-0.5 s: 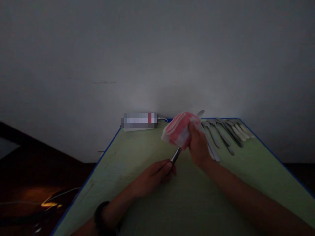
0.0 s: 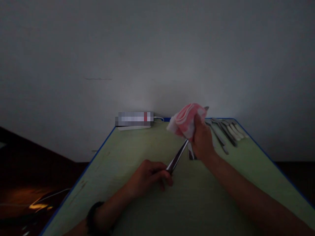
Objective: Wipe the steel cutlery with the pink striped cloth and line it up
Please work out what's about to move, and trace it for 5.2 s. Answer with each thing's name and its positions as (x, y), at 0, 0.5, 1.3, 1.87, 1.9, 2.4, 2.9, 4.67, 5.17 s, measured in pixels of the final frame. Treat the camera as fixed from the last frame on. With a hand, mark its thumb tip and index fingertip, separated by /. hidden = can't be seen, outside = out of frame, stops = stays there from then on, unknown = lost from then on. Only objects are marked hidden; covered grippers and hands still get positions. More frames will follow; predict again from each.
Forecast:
pink and white striped cloth: (187, 120) (159, 149) (193, 114) (163, 140) (165, 136) (190, 118) (179, 127) (203, 119) (177, 135)
steel table knife: (188, 140) (178, 135) (186, 135) (173, 137) (175, 137) (184, 139) (177, 142) (192, 147) (181, 144)
left hand: (172, 173)/(172, 182) (167, 163)/(163, 177) (168, 161)/(168, 168) (165, 162)/(165, 167) (165, 162)/(165, 169) (168, 165)/(166, 177) (168, 165)/(165, 177) (176, 184)/(176, 188) (170, 170)/(169, 177)
right hand: (198, 116)/(191, 129) (168, 146)/(163, 156) (202, 112)/(193, 124) (173, 134)/(167, 139) (176, 131)/(170, 138) (203, 114)/(192, 122) (190, 122)/(182, 133) (202, 115)/(195, 118) (187, 130)/(180, 142)

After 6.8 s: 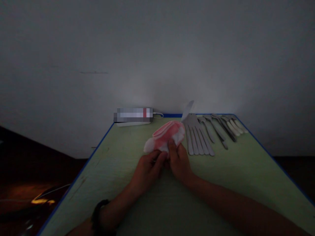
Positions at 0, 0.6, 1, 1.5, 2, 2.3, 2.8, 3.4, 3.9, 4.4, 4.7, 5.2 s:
pink and white striped cloth: (165, 136) (168, 135) (167, 135) (167, 137) (166, 138) (164, 137) (183, 123) (186, 118) (173, 132) (193, 119) (194, 120) (198, 130)
steel table knife: (177, 130) (181, 130) (184, 132) (180, 134) (178, 133) (177, 130) (176, 137) (176, 136) (172, 139) (176, 139) (176, 139) (156, 129)
left hand: (166, 153)/(165, 165) (168, 151)/(166, 159) (166, 151)/(165, 153) (166, 154)/(161, 160) (164, 150)/(161, 162) (164, 152)/(160, 162) (166, 156)/(162, 168) (164, 152)/(163, 164) (162, 152)/(161, 163) (164, 153)/(162, 165) (162, 155)/(159, 167) (152, 145)/(150, 158)
right hand: (170, 141)/(167, 150) (170, 141)/(167, 149) (167, 143)/(166, 149) (167, 142)/(167, 152) (167, 141)/(167, 153) (163, 143)/(164, 156) (183, 124)/(180, 136) (188, 118)/(187, 132) (172, 132)/(172, 149) (194, 116)/(189, 130) (192, 120)/(188, 135) (201, 121)/(196, 132)

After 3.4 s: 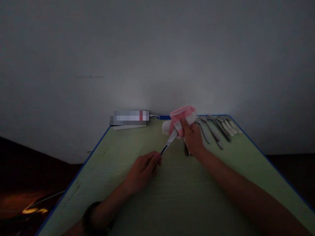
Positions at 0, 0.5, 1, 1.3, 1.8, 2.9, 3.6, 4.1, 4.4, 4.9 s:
pink and white striped cloth: (180, 121) (167, 134) (187, 121) (188, 122) (193, 132) (178, 161) stops
steel table knife: (172, 138) (168, 141) (172, 141) (172, 141) (152, 132) (180, 132) (182, 134) (181, 135) (181, 134) (182, 129)
left hand: (160, 155)/(159, 166) (159, 154)/(157, 166) (160, 156)/(158, 167) (158, 158)/(156, 169) (148, 148)/(146, 161) (187, 137)/(180, 141) (185, 135)/(179, 141) (184, 135)/(178, 141) (184, 137)/(179, 140) (193, 150)/(186, 134)
right hand: (183, 120)/(183, 133) (168, 134)/(169, 151) (189, 118)/(185, 132) (188, 122)/(184, 137) (196, 123)/(192, 133) (197, 145)/(195, 139) (195, 148)/(192, 141) (194, 150)/(191, 141) (196, 148)/(193, 139) (197, 147)/(196, 136)

